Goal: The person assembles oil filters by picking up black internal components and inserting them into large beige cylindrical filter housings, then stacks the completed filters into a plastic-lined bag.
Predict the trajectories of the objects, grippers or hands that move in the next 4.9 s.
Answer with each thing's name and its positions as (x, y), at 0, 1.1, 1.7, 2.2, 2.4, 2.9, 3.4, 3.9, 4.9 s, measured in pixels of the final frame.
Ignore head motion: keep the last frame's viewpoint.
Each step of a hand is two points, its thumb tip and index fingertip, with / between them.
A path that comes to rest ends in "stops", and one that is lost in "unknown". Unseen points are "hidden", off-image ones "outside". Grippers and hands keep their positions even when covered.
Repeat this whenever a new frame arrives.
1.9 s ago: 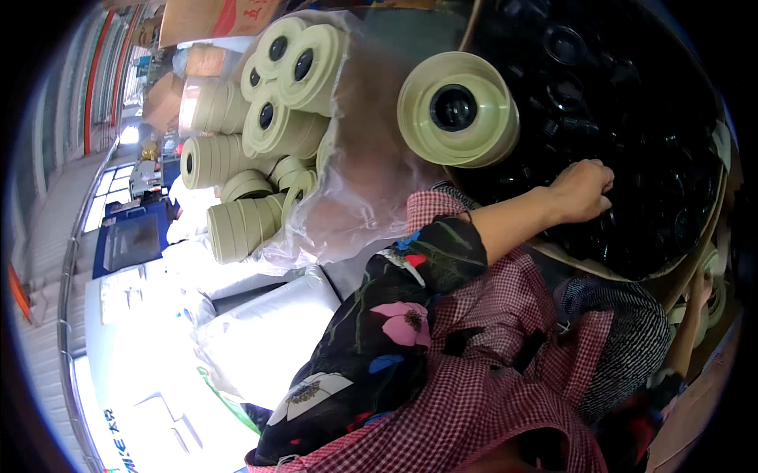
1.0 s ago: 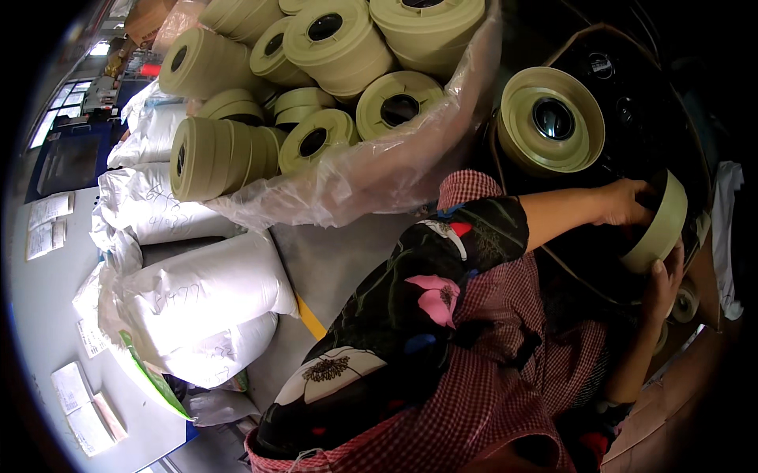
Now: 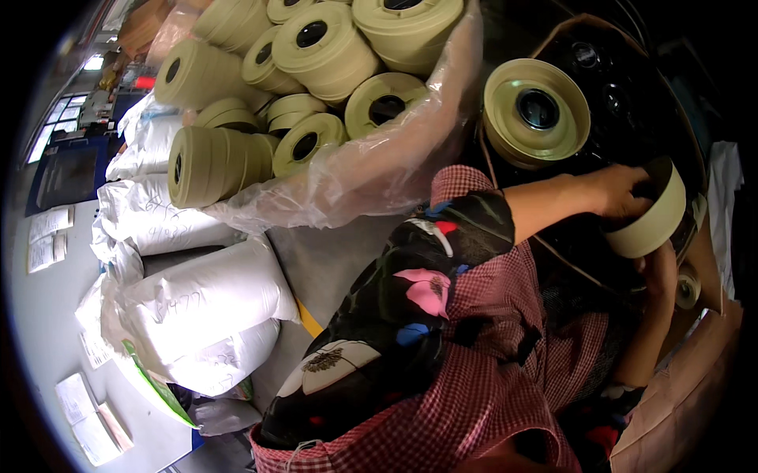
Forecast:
beige filter housing: (650, 213) (641, 223) (622, 226) (628, 237) (620, 189) (527, 89) (540, 104) stops
black threaded insert: (646, 192) (641, 221) (638, 226) (635, 230) (624, 180) (534, 85) (543, 99) stops
beige filter housing: hidden hidden hidden hidden hidden hidden (610, 309) (689, 277) (648, 191)
left hand: (650, 212)/(647, 181) (641, 246)/(637, 198) (629, 213)/(631, 224) (629, 248)/(645, 212) (614, 199)/(631, 157) (533, 93)/(536, 58) (590, 259)/(606, 245) (606, 241)/(609, 229) (646, 179)/(643, 181)
right hand: (652, 226)/(638, 231) (637, 213)/(636, 200) (645, 221)/(648, 208) (617, 218)/(598, 218) (607, 213)/(594, 223) (687, 251)/(678, 238) (609, 320)/(609, 323) (713, 300)/(714, 288) (653, 203)/(668, 177)

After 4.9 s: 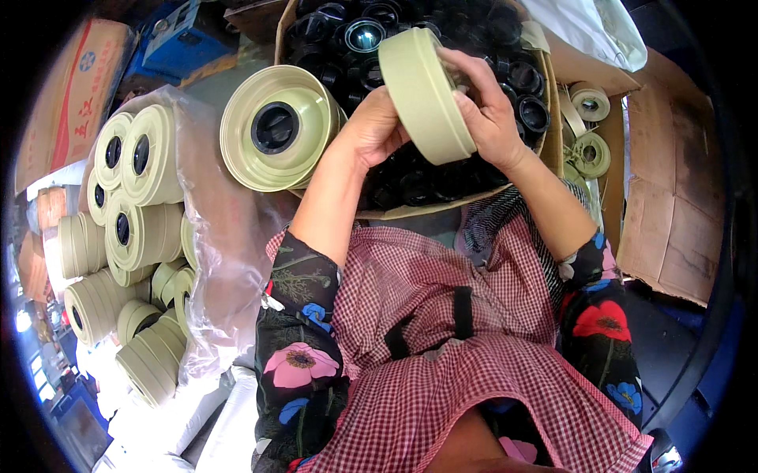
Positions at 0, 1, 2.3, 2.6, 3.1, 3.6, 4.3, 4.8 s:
stack of beige filter housings: (335, 124) (335, 124) (335, 124) (335, 124) (335, 124) (335, 124) (335, 124) (332, 159)
beige filter housing: (429, 96) (260, 103) (253, 137) (253, 137) (253, 137) (253, 137) (253, 137) hidden
black threaded insert: hidden (247, 99) (249, 136) (249, 136) (249, 136) (249, 136) (249, 136) hidden
beige filter housing: hidden hidden (583, 137) (473, 99) (467, 95) (443, 110) (434, 107) (281, 106)
black threaded insert: hidden hidden (382, 146) (405, 120) (432, 106) (420, 109) (414, 108) (271, 109)
left hand: (426, 83)/(436, 82) (269, 102)/(242, 83) (386, 158)/(380, 144) (439, 112)/(439, 98) (461, 133)/(426, 85) (444, 118)/(421, 91) (441, 145)/(405, 72) (306, 115)/(260, 91)
right hand: (452, 96)/(447, 56) (462, 66)/(456, 99) (619, 139)/(614, 128) (524, 66)/(500, 65) (483, 117)/(488, 92) (456, 96)/(447, 105) (447, 99)/(442, 114) (370, 97)/(366, 122)

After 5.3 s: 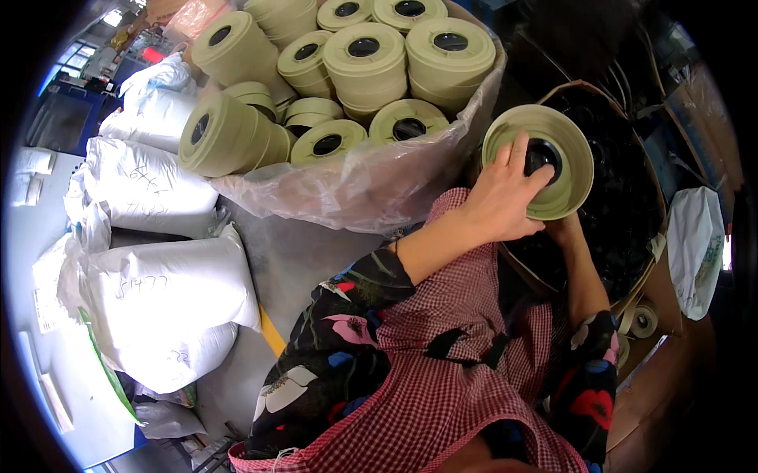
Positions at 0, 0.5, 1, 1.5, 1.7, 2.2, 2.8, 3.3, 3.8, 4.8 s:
stack of beige filter housings: (533, 197) (549, 213) (345, 70) (322, 121) (319, 139) (280, 168) (320, 120) stops
beige filter housing: hidden hidden (414, 37) (331, 73) hidden hidden hidden hidden hidden hidden
beige filter housing: (539, 162) (514, 163) (495, 9) (335, 56) (286, 84) (278, 104) (277, 91) stops
black threaded insert: (540, 160) (500, 161) hidden hidden hidden hidden hidden hidden hidden hidden
beige filter housing: hidden hidden hidden hidden hidden hidden hidden hidden (619, 315) (598, 350)
left hand: (537, 224)/(552, 170) (515, 232)/(508, 162) (283, 94)/(318, 64) (287, 125)/(303, 129) (299, 156)/(304, 153) (204, 126)/(206, 109) (253, 74)/(244, 67) (554, 230)/(556, 196) (544, 238)/(548, 203) (543, 240)/(554, 207)
right hand: (560, 180)/(540, 172) (590, 190)/(560, 178) (456, 35)/(473, 3) (295, 60)/(297, 21) (266, 113)/(253, 73) (255, 165)/(261, 127) (602, 285)/(607, 279) (597, 336)/(606, 336) (644, 306)/(642, 307) (589, 339)/(590, 346)

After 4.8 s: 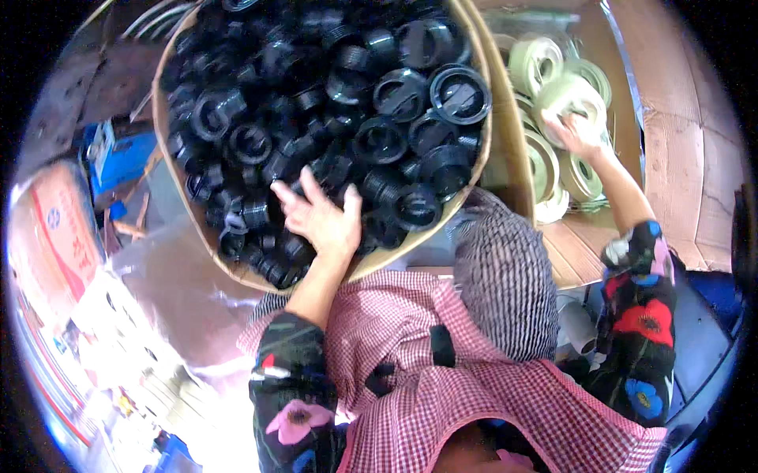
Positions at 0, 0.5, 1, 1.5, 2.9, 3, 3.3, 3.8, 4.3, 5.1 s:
beige filter housing: (571, 109) (551, 102) (331, 132) (308, 162) (324, 237) stops
black threaded insert: hidden (279, 195) (277, 183) (270, 201) (318, 231) stops
beige filter housing: hidden hidden hidden hidden (536, 66) (536, 66) (521, 59) (570, 51) (285, 224) (269, 208)
black threaded insert: hidden hidden hidden hidden hidden hidden hidden (247, 202) (272, 209) (288, 198)
left hand: (348, 191)/(302, 170) (315, 192)/(289, 182) (262, 179)/(263, 163) (294, 207)/(288, 197) (304, 209)/(288, 188) (287, 185)/(277, 177) (258, 203)/(263, 211) (279, 215)/(274, 212) (298, 225)/(283, 223) (257, 231)/(264, 179)
right hand: (546, 121)/(559, 115) (563, 126)/(550, 118) (337, 151)/(333, 135) (314, 157)/(303, 149) (520, 33)/(515, 38) (560, 50)/(562, 50) (519, 92)/(538, 66) (557, 60)/(575, 60) (282, 222)/(289, 184) (301, 182)/(343, 195)

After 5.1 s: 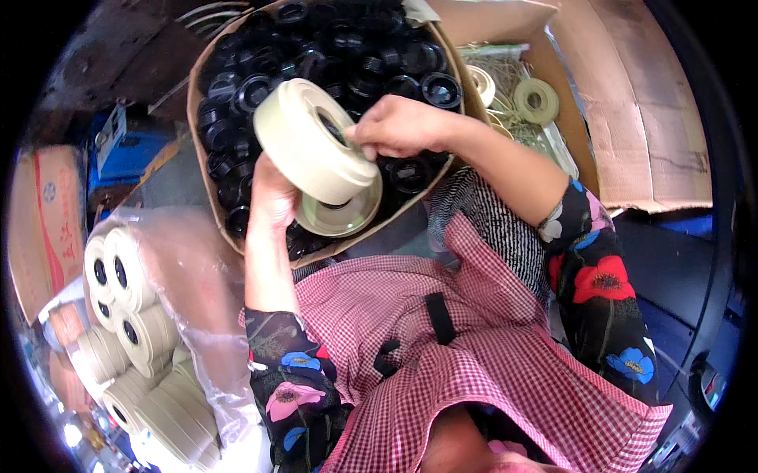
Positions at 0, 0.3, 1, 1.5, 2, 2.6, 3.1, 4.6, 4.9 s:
beige filter housing: (314, 140) (305, 147) (337, 201) (337, 201) (337, 201) (337, 201) (337, 201) hidden hidden
black threaded insert: (333, 130) (332, 152) (330, 194) (330, 194) (330, 194) (330, 194) (330, 194) hidden hidden
beige filter housing: (535, 101) (535, 101) (535, 101) (548, 120) (514, 78) (257, 186) (295, 148) (344, 200) (344, 200)
black threaded insert: hidden hidden (271, 137) (263, 132) (308, 120) hidden hidden (332, 191) (332, 191)
left hand: (306, 145)/(308, 126) (312, 156)/(291, 130) (286, 144)/(270, 143) (273, 137)/(271, 151) (320, 141)/(313, 136) (308, 157)/(302, 129) (305, 149)/(294, 125) (273, 150)/(264, 145) (273, 160)/(265, 137)
right hand: (344, 122)/(366, 146) (414, 45)/(408, 55) (547, 123)/(540, 108) (554, 147)/(553, 138) (539, 96)/(535, 93) (336, 198)/(312, 137) (327, 127)/(333, 149) (505, 156)/(506, 152) (502, 187)/(502, 184)

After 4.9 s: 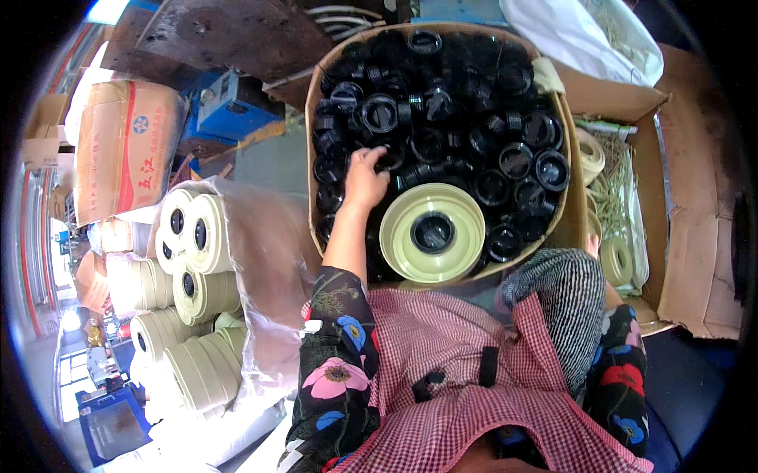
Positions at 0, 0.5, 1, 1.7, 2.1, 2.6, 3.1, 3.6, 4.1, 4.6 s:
beige filter housing: hidden (616, 215) (470, 145) (451, 176) (440, 181) (459, 170) (445, 167) (436, 169) (439, 210) (430, 221)
black threaded insert: (387, 157) (386, 138) (382, 134) (411, 179) (419, 177) (429, 174) (433, 185) (436, 196) (440, 207) (429, 218)
left hand: (384, 174)/(382, 149) (392, 152)/(381, 149) (416, 159)/(412, 134) (457, 197)/(427, 148) (440, 166)/(453, 149) (461, 174)/(444, 140) (449, 169)/(441, 142) (442, 170)/(438, 144) (454, 230)/(438, 174) (365, 160)/(360, 149)
right hand: (581, 262)/(581, 258) (640, 202)/(633, 202) (553, 105)/(498, 103) (474, 148)/(463, 125) (459, 179)/(451, 143) (478, 146)/(468, 148) (478, 141)/(476, 185) (462, 158)/(467, 180) (518, 101)/(499, 124) (550, 90)/(529, 101)

